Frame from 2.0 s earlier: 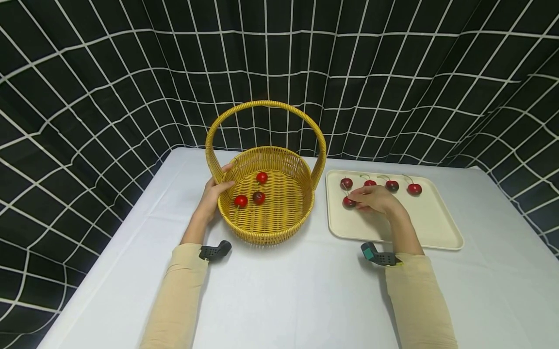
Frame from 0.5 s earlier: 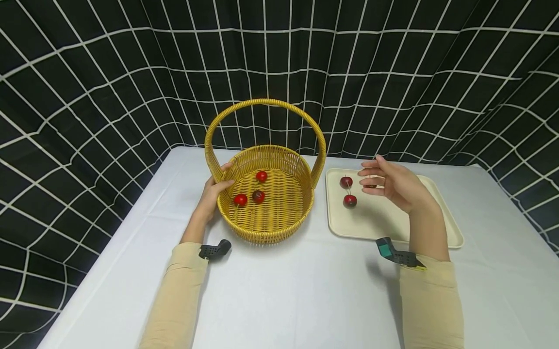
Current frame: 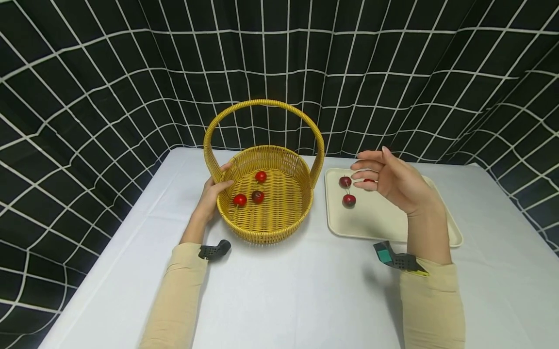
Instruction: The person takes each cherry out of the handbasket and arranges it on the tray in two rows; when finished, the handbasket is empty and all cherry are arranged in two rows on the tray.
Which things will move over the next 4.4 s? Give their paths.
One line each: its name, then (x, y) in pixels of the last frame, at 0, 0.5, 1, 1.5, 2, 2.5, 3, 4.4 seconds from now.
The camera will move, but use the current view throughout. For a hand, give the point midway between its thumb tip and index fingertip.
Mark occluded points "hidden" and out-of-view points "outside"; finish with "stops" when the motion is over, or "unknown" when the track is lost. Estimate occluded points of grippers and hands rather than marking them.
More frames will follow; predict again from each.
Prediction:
right hand: (376, 154) (347, 162) (317, 174) (296, 182) (284, 187) (272, 191) (263, 197) (259, 205)

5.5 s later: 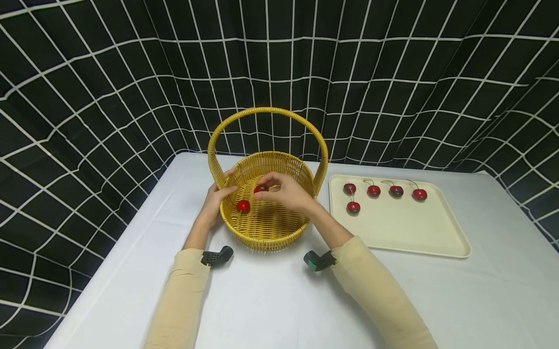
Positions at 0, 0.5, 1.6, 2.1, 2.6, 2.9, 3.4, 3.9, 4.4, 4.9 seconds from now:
dark red cherry: (261, 190) (267, 187) (280, 192) (297, 192) (319, 190) (331, 193) (353, 199) (365, 203) (370, 205) (373, 211)
right hand: (262, 190) (268, 187) (284, 189) (303, 189) (323, 186) (337, 188) (360, 196) (373, 200) (378, 203) (380, 208)

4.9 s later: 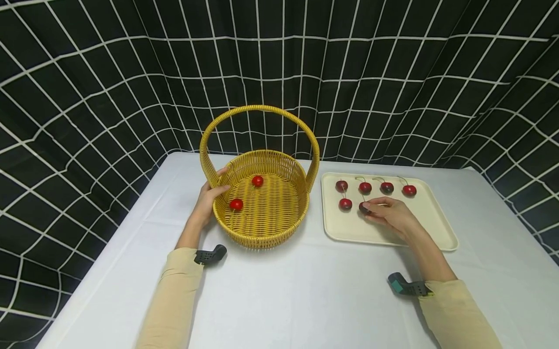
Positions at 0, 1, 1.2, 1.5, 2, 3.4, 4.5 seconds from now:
right hand: (372, 205) (376, 206) (376, 205) (377, 204) (379, 204) (381, 202) (384, 202)

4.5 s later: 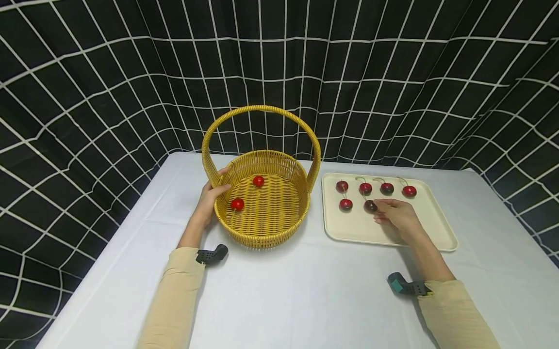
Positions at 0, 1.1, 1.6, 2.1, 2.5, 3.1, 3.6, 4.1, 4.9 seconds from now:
right hand: (384, 203) (368, 192) (346, 198) (332, 192) (318, 189) (300, 186) (288, 183) (278, 186) (263, 191)

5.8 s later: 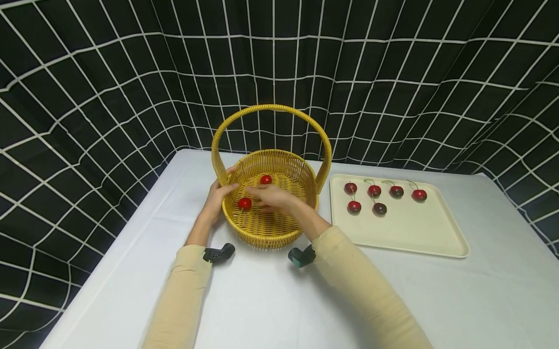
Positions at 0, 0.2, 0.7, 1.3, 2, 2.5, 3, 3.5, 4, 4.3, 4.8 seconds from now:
bright red cherry: (245, 204) (245, 204) (238, 207) (237, 209) (239, 209) (238, 202) (245, 201) (251, 196) (258, 197) (261, 196) (272, 196)
right hand: (255, 190) (251, 191) (244, 194) (239, 206) (239, 206) (240, 199) (247, 198) (254, 193) (262, 194) (264, 193) (276, 194)

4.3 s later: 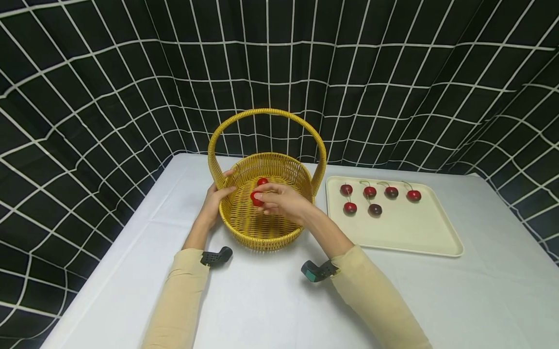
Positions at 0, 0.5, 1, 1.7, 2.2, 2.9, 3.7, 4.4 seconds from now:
bright red cherry: (258, 198) (268, 198) (289, 202) (324, 208) (347, 203) (370, 202) (389, 205) (396, 211)
right hand: (261, 195) (272, 196) (294, 201) (329, 205) (354, 201) (378, 200) (397, 203) (402, 209)

